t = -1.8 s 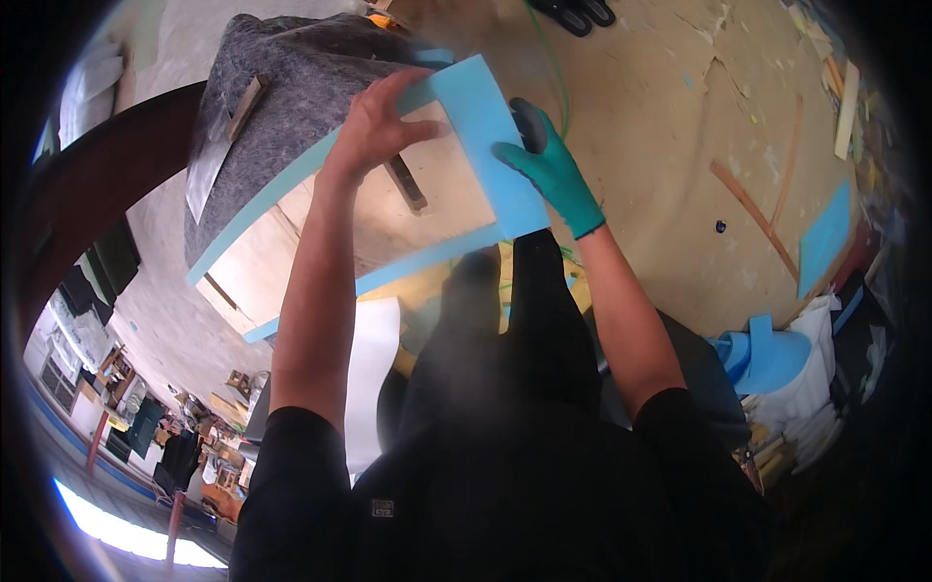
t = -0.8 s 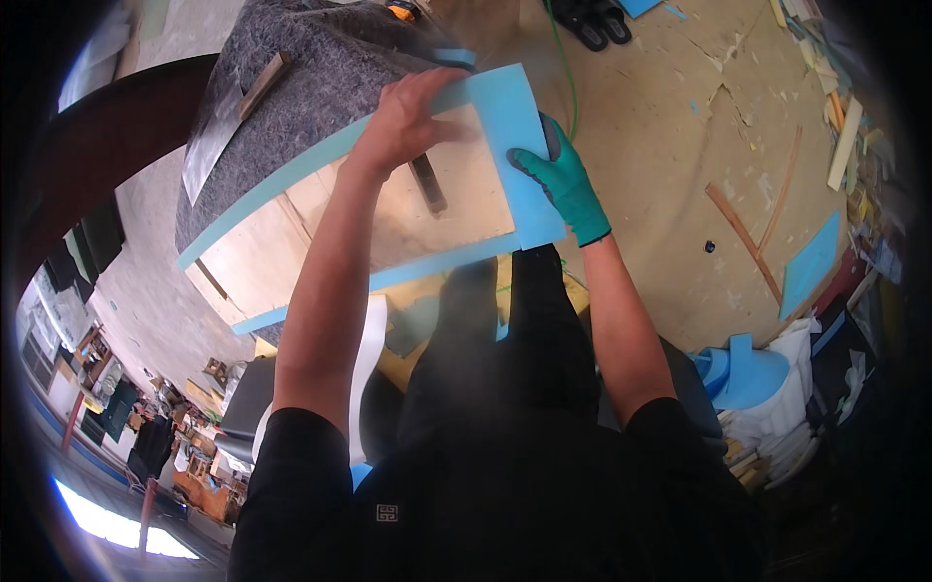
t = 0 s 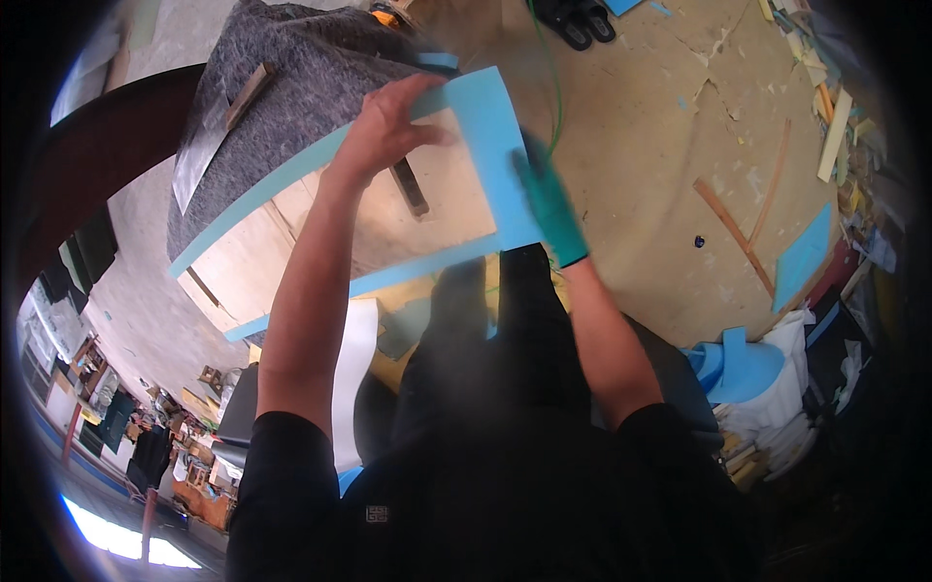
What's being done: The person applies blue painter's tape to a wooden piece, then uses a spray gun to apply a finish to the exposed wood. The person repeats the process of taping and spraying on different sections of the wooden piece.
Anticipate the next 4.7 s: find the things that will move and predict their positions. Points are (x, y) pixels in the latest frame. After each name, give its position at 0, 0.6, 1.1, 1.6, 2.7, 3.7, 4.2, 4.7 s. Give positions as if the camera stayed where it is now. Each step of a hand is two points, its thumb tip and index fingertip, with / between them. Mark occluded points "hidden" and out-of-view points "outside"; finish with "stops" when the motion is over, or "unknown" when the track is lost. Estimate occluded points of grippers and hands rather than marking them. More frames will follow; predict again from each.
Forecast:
wooden panel with blue foam edging: (360, 214) (359, 217) (348, 225) (328, 228) (304, 262) (331, 244) (355, 200) (353, 189)
left hand: (447, 137)/(441, 82) (450, 137)/(443, 79) (435, 136)/(426, 85) (326, 180)/(294, 156) (314, 295)/(325, 284) (253, 232)/(243, 215) (295, 178)/(268, 146) (370, 118)/(348, 101)
right hand: (502, 158)/(526, 131) (514, 176)/(519, 155) (520, 152)/(526, 141) (559, 117)/(556, 105) (266, 231)/(289, 200) (372, 331)/(362, 324) (400, 333)/(403, 311) (578, 3)/outside

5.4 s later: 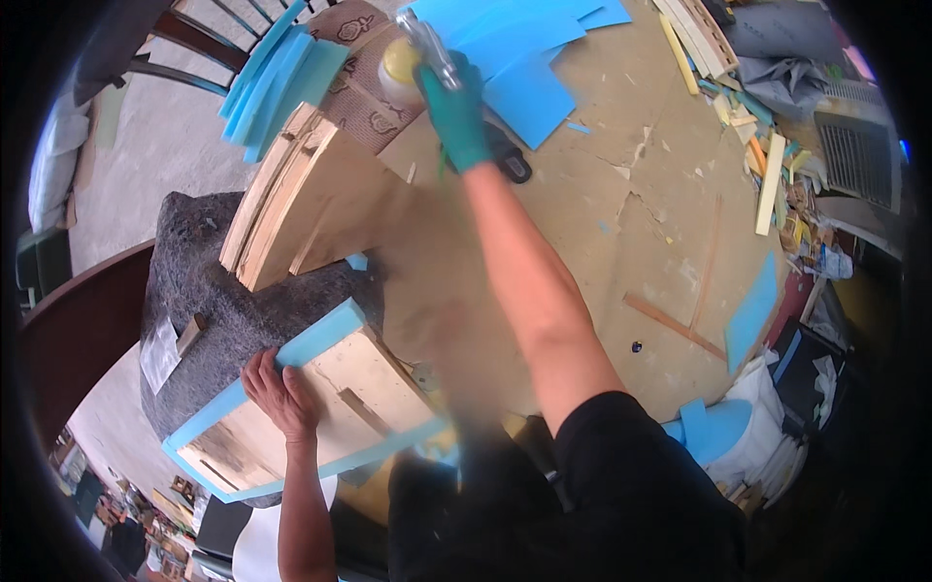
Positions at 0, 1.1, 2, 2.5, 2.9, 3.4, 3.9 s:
wooden panel with blue foam edging: (303, 418) (307, 405) stops
spray gun with yellow cup: (415, 61) (432, 320) (440, 323) (452, 341) (470, 367) (489, 398) (494, 420)
left hand: (286, 367)/(271, 351) (278, 356)/(263, 339) (276, 357)/(259, 339) (274, 354)/(257, 336) (273, 352)/(255, 332) (270, 347)/(251, 327) (269, 344)/(249, 322)
right hand: (413, 72)/(425, 59) (435, 321)/(431, 297) (442, 323)/(442, 304) (454, 342)/(454, 322) (469, 366)/(469, 346) (491, 400)/(493, 381) (498, 423)/(497, 404)

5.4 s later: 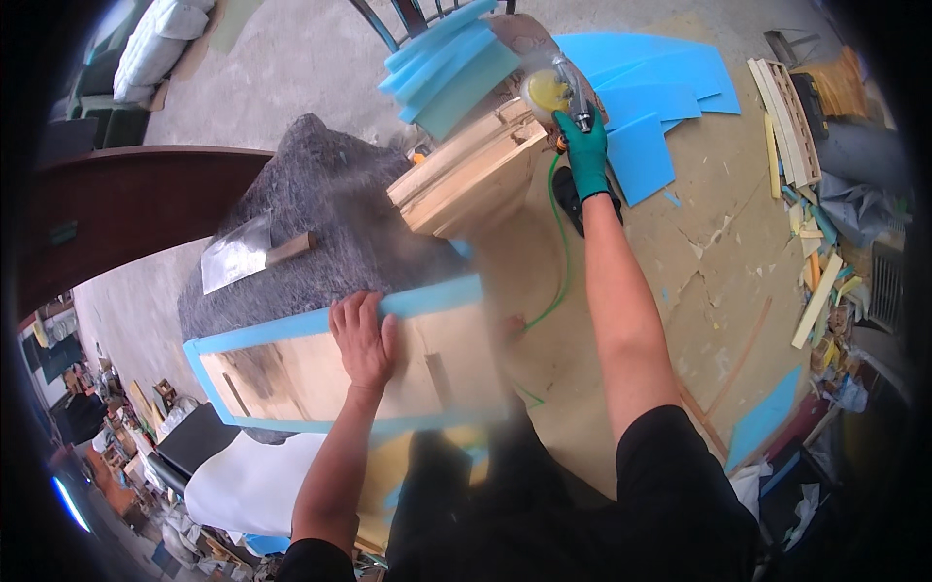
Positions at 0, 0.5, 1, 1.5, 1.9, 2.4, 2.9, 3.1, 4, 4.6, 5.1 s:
wooden panel with blue foam edging: (349, 367) (354, 356) (356, 363) (356, 363) (356, 363) (375, 363) (373, 360) (372, 360) (380, 360) stops
blue foam strip: (437, 36) (437, 36) (422, 47) (378, 40) (589, 353) (527, 346) (519, 347) stops
left hand: (392, 317)/(376, 295) (363, 307)/(349, 279) (400, 106)/(407, 93) (342, 72)/(335, 67) (481, 418)/(471, 415) (443, 276)/(444, 257) (462, 268)/(466, 258) (461, 268)/(464, 258) (468, 266)/(469, 255) stops
right hand: (554, 112)/(572, 97) (570, 126)/(590, 109) (574, 370)/(580, 355) (551, 358)/(552, 342) (595, 364)/(616, 317) (523, 336)/(534, 299) (508, 332)/(517, 292) (505, 332)/(516, 292) stops

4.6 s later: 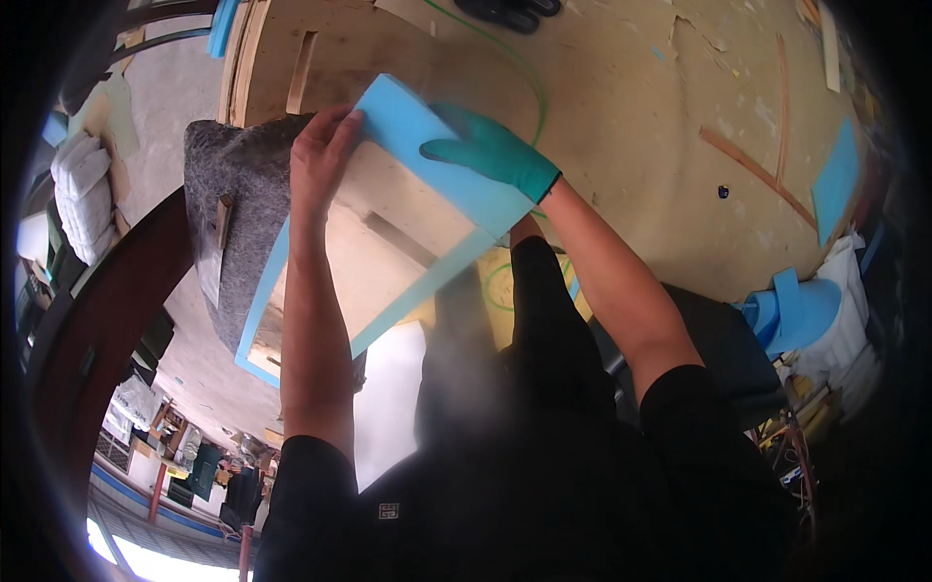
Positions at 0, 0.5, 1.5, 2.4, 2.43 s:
right hand: (421, 153)/(428, 108) (420, 152)/(430, 108) (422, 153)/(429, 108) (492, 207)/(493, 153) (492, 208)/(493, 153)

